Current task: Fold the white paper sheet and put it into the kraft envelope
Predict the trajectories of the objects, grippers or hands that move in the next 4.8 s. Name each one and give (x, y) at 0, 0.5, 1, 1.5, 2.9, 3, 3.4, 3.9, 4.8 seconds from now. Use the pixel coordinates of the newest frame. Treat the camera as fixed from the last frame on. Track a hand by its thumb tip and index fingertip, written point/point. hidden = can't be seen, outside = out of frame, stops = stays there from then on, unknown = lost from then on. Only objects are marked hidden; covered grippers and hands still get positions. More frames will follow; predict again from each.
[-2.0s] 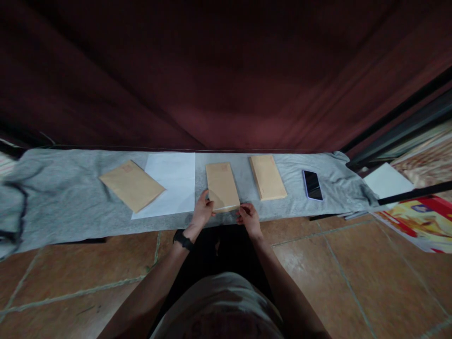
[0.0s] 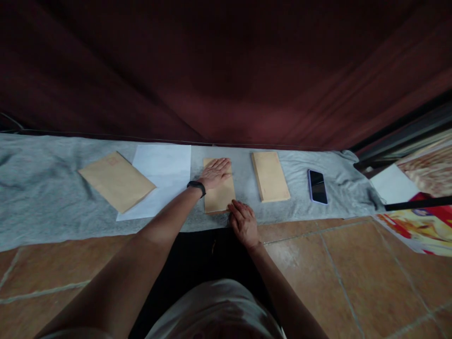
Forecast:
left hand: (230, 175)/(231, 163) (230, 190)/(235, 179) (220, 215)/(226, 204) (212, 211)/(220, 204) (224, 229)/(224, 212) (223, 229)/(224, 213) (222, 227)/(224, 210) (225, 198)/(232, 187) (228, 184)/(231, 172)
right hand: (234, 217)/(228, 205) (234, 217)/(228, 205) (233, 212)/(229, 207) (234, 210)/(230, 203) (219, 214)/(215, 202) (213, 213)/(208, 201) (225, 206)/(226, 191) (230, 203)/(230, 188) (229, 203)/(231, 189)

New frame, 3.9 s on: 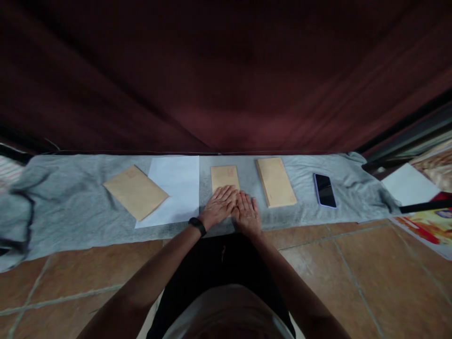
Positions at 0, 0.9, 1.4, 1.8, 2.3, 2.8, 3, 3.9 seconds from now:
left hand: (233, 204)/(238, 193) (235, 191)/(237, 179) (238, 228)/(237, 208) (232, 232)/(234, 213) (223, 226)/(221, 210) unknown
right hand: (237, 209)/(237, 195) (237, 209)/(237, 195) (238, 209)/(238, 196) (238, 209)/(238, 196) (230, 224)/(227, 211) (227, 225)/(225, 211) (227, 223)/(226, 208) (235, 216)/(234, 219)

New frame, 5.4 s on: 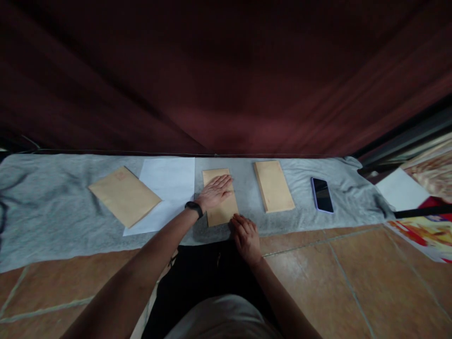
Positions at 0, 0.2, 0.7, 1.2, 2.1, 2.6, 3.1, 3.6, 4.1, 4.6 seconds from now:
left hand: (231, 193)/(233, 181) (229, 186)/(229, 174) (229, 194)/(231, 182) (229, 214)/(235, 200) (232, 243)/(236, 219) (228, 243)/(232, 222) (222, 243)/(224, 223) (215, 236)/(216, 222) (211, 227)/(216, 218) (213, 227)/(216, 216)
right hand: (238, 232)/(231, 220) (237, 232)/(231, 220) (237, 232)/(231, 220) (238, 232)/(231, 221) (240, 232)/(232, 221) (239, 231)/(232, 219) (225, 233)/(223, 218) (234, 229)/(235, 214) (235, 227)/(234, 214) (230, 221)/(228, 208)

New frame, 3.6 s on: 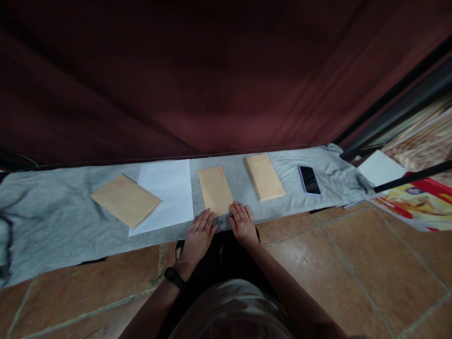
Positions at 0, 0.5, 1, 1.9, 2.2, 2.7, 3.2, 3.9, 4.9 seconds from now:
left hand: (215, 227)/(214, 215) (210, 220)/(214, 212) (211, 220)/(214, 209) (214, 221)/(217, 209) (214, 222)/(217, 209) (214, 217)/(217, 207) (226, 193)/(228, 182) (225, 190)/(228, 180) (225, 230)/(228, 212)
right hand: (231, 219)/(231, 206) (233, 217)/(230, 205) (227, 212)/(224, 201) (218, 184)/(219, 173) (219, 186)/(219, 174) (228, 214)/(224, 201) (233, 217)/(225, 209) stops

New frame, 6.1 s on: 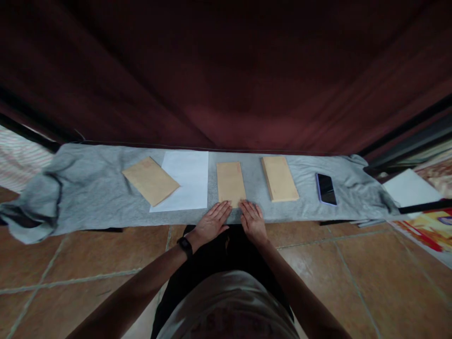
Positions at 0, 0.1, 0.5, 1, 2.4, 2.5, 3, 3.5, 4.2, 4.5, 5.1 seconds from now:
left hand: (228, 226)/(233, 208) (228, 225)/(233, 208) (226, 225)/(229, 208) (224, 222)/(227, 208) (239, 214)/(241, 218) (240, 219)/(243, 213) (241, 224)/(243, 208) (239, 216)/(239, 201) (243, 179)/(246, 170) (244, 186)/(247, 176) (247, 218)/(249, 203)
right hand: (242, 217)/(238, 205) (237, 218)/(233, 206) (243, 217)/(240, 205) (249, 212)/(247, 202) (250, 203)/(247, 202) (250, 204)/(249, 200) (242, 216)/(240, 204) (246, 219)/(245, 205) stops

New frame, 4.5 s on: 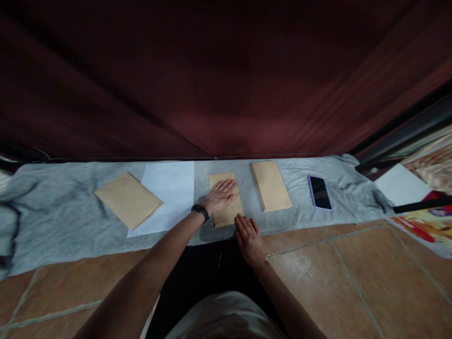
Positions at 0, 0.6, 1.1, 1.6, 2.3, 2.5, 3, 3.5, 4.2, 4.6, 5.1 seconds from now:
kraft envelope: (226, 199) (225, 198) (225, 198) (225, 198) (225, 197) (225, 197) (268, 175) (275, 186) stops
left hand: (234, 197)/(237, 186) (238, 235)/(239, 216) (234, 245)/(235, 222) (227, 244)/(229, 222) (219, 223)/(217, 205) (221, 219)/(212, 200) (235, 213)/(233, 203) (229, 224)/(231, 220) (227, 229)/(234, 225) (191, 224)/(189, 211) (182, 222)/(189, 210)
right hand: (239, 233)/(235, 218) (239, 234)/(235, 220) (239, 235)/(235, 221) (241, 234)/(238, 219) (239, 230)/(239, 217) (237, 229)/(237, 215) (274, 205)/(270, 212) (276, 203)/(277, 211) (275, 202)/(273, 210) (274, 212)/(270, 215) (269, 215)/(266, 216)

